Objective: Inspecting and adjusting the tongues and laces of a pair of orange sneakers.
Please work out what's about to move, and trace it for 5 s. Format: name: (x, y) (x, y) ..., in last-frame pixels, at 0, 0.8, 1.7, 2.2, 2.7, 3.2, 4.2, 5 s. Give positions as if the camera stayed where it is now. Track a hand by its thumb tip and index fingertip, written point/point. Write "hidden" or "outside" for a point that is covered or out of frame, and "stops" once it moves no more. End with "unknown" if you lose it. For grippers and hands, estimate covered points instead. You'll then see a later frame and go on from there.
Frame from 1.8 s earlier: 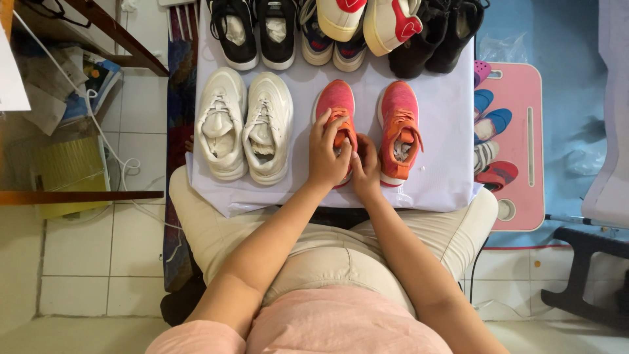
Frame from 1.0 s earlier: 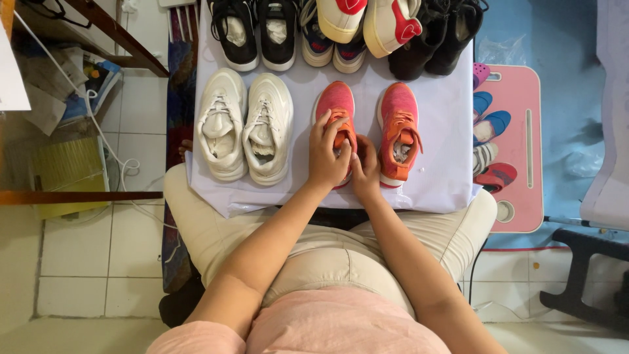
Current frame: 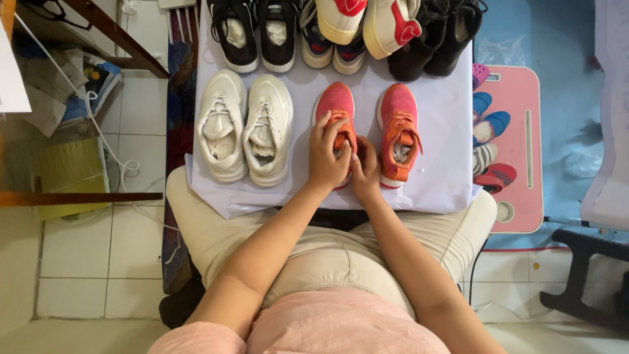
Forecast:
left hand: (346, 144)/(348, 120) (347, 144)/(347, 119) (335, 151)/(321, 121) (336, 153)/(326, 125) (336, 152)/(326, 123) (337, 151)/(326, 123) (346, 157)/(324, 135) (337, 160)/(320, 136)

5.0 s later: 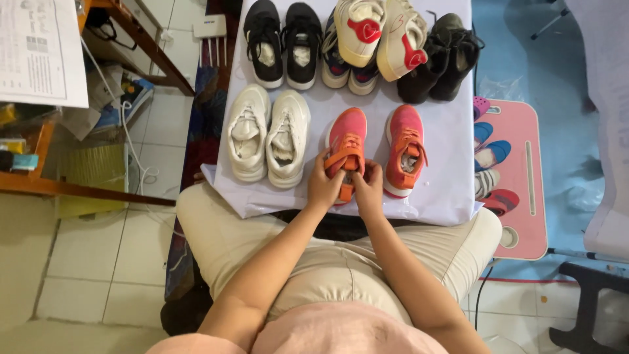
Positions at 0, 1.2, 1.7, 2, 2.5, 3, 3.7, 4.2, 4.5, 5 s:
left hand: (344, 172)/(329, 150) (341, 169)/(334, 141) (339, 170)/(331, 143) (340, 171)/(331, 144) (350, 184)/(334, 147) (345, 179)/(331, 148) stops
right hand: (353, 175)/(363, 162) (352, 172)/(355, 158) (349, 171)/(355, 158) (350, 173)/(358, 158) (359, 186)/(373, 162) (357, 178)/(369, 155) stops

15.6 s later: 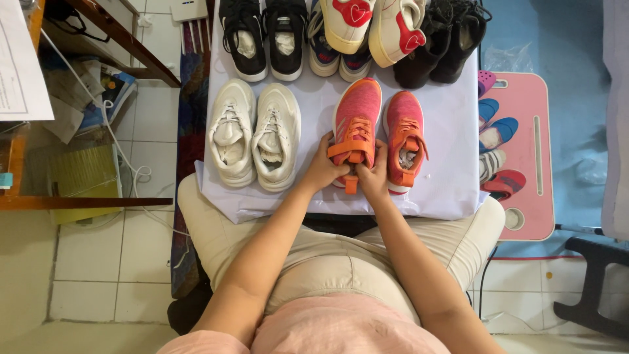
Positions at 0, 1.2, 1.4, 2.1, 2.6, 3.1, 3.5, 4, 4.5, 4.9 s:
left hand: (349, 170)/(335, 133) (344, 164)/(334, 137) (346, 165)/(334, 138) (348, 167)/(335, 138) (351, 164)/(323, 131) (345, 155)/(328, 134) (351, 154)/(332, 133) (352, 156)/(330, 135) (354, 158)/(322, 126) (348, 156)/(340, 120)
right hand: (360, 167)/(368, 143) (358, 167)/(366, 143) (359, 167)/(366, 144) (359, 167)/(367, 144) (359, 171)/(369, 146) (355, 170)/(365, 147) (357, 167)/(366, 145) (358, 164)/(367, 148) (365, 158)/(375, 136) (365, 159)/(375, 128)

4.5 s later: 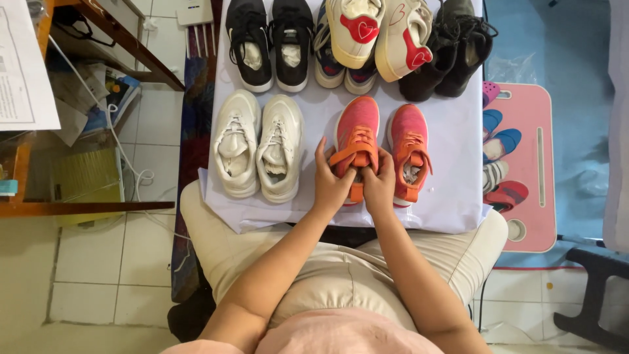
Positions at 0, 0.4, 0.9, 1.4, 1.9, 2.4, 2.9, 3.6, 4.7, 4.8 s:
left hand: (354, 172)/(324, 139) (349, 170)/(341, 135) (348, 172)/(342, 146) (354, 170)/(321, 142) (354, 163)/(328, 137) stops

